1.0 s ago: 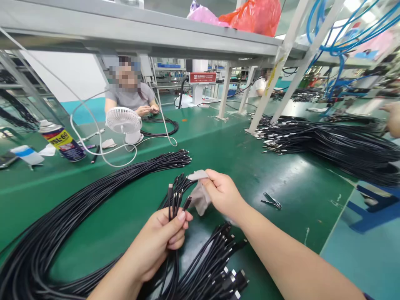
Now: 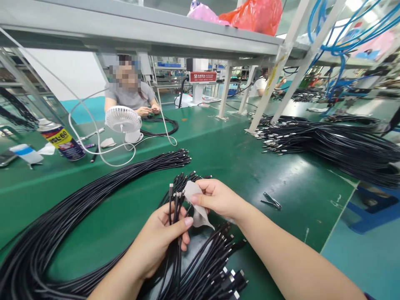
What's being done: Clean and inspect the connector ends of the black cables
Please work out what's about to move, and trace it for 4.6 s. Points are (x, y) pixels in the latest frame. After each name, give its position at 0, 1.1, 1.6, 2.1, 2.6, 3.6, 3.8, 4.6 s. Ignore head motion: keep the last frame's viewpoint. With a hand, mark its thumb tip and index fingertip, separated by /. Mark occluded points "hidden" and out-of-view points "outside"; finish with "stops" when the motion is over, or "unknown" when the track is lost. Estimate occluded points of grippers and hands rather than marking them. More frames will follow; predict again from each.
grey cleaning cloth: (197, 204) (195, 203) (192, 196) (194, 195) (190, 209) (198, 208) (196, 204) (200, 187)
left hand: (197, 221)/(186, 219) (193, 214)/(186, 225) (194, 214)/(190, 229) (193, 213)/(187, 231) (190, 220)/(192, 237) (190, 209)/(194, 222) stops
right hand: (187, 201)/(192, 201) (187, 197)/(194, 199) (187, 197)/(198, 205) (192, 189)/(198, 197) (185, 199)/(185, 212) (186, 194)/(197, 208) (185, 191)/(192, 205) (196, 175)/(199, 188)

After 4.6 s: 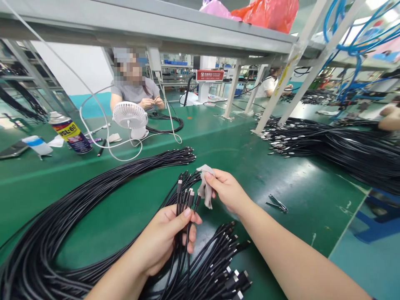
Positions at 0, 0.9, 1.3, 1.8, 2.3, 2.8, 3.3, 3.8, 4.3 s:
grey cleaning cloth: (206, 185) (201, 201) (202, 193) (211, 180) (198, 191) (200, 191) (194, 197) (190, 201) (192, 210)
bunch of black cables: (183, 217) (181, 215) (180, 214) (180, 213) (179, 215) (169, 214) stops
left hand: (195, 207)/(199, 222) (195, 207)/(198, 219) (194, 208)/(195, 219) (193, 203)/(194, 216) (198, 207)/(194, 218) (190, 202)/(180, 205) (192, 202)/(186, 206) (188, 200)/(182, 207) (190, 205)/(187, 212)
right hand: (202, 173)/(204, 186) (196, 202)/(194, 204) (196, 191)/(196, 196) (206, 179)/(208, 187) (197, 191)/(201, 199) (198, 192)/(204, 200) (195, 203)/(206, 209) (197, 207)/(195, 198) (188, 207)/(194, 213)

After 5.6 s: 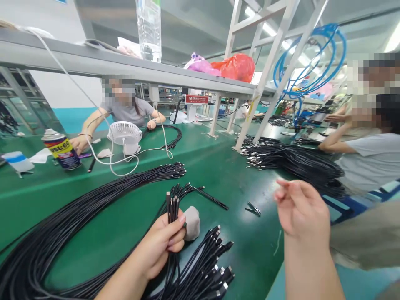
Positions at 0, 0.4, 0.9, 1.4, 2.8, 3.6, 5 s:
grey cleaning cloth: (192, 223) (207, 233) (227, 186) (238, 195) stops
bunch of black cables: (173, 225) (193, 239) (202, 261) hidden hidden hidden hidden
bunch of black cables: (180, 192) (180, 192) (180, 192) (167, 208) (170, 207) stops
slim black hand tool: (216, 201) (216, 201) (216, 201) (205, 198) (212, 184) stops
left hand: (187, 215)/(180, 223) (210, 235)/(205, 235) (217, 278)/(209, 235) (165, 219)/(160, 216) (157, 206)/(159, 207) (163, 210)/(164, 204) (166, 214)/(168, 205)

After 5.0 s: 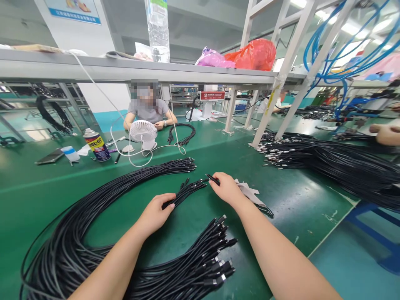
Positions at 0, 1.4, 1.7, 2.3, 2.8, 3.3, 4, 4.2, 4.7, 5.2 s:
left hand: (173, 203)/(177, 196) (172, 200)/(179, 192) (172, 202)/(176, 201) (169, 205)/(170, 210) (168, 206)/(167, 211) (165, 193)/(164, 208) (164, 200)/(157, 205) (157, 202)/(158, 204) (177, 210)/(174, 206) (169, 198)/(171, 201)

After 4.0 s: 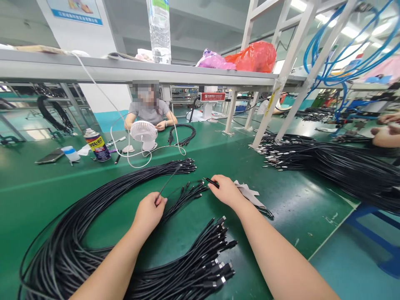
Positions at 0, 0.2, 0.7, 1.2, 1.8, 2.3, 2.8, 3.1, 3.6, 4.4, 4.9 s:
bunch of black cables: (175, 204) (175, 205) (178, 202) (176, 194) (179, 194) (190, 205) (196, 222) (197, 220) (195, 220) (186, 212) (184, 208)
slim black hand tool: (214, 183) (214, 183) (213, 183) (213, 183) (215, 179) (212, 193) (203, 200) (205, 195) (205, 198) (200, 194) (197, 202)
left hand: (164, 201)/(157, 206) (156, 203)/(158, 205) (176, 211)/(174, 207) (169, 199)/(171, 202) (171, 202)/(172, 207) (188, 216)/(189, 213) (212, 215)/(206, 227) (210, 214)/(212, 234) (211, 209)/(214, 235) (193, 205)/(196, 206) (193, 203)/(193, 205)
right hand: (210, 184)/(211, 187) (210, 184)/(211, 187) (210, 184)/(211, 187) (210, 184)/(211, 187) (209, 180)/(211, 183) (201, 178)/(193, 177) (189, 197)/(183, 208) (190, 194)/(181, 202) (192, 197)/(181, 209) (200, 195)/(193, 195) (201, 202)/(191, 201)

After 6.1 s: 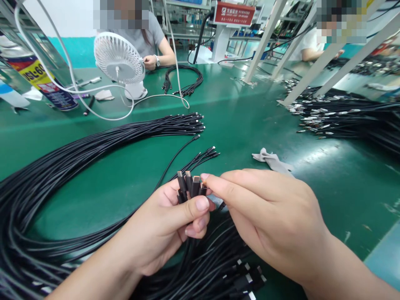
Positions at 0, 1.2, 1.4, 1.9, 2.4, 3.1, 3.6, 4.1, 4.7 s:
slim black hand tool: (222, 205) (224, 203) (222, 206) (221, 207) (217, 196) (213, 183) hidden hidden hidden
left hand: (213, 197)/(209, 200) (213, 193)/(210, 197) (213, 192)/(213, 195) (217, 195)/(212, 197) (216, 193)/(212, 196) (214, 189)/(214, 190) (214, 190)/(211, 191) (212, 191)/(209, 191) (212, 189)/(213, 189)

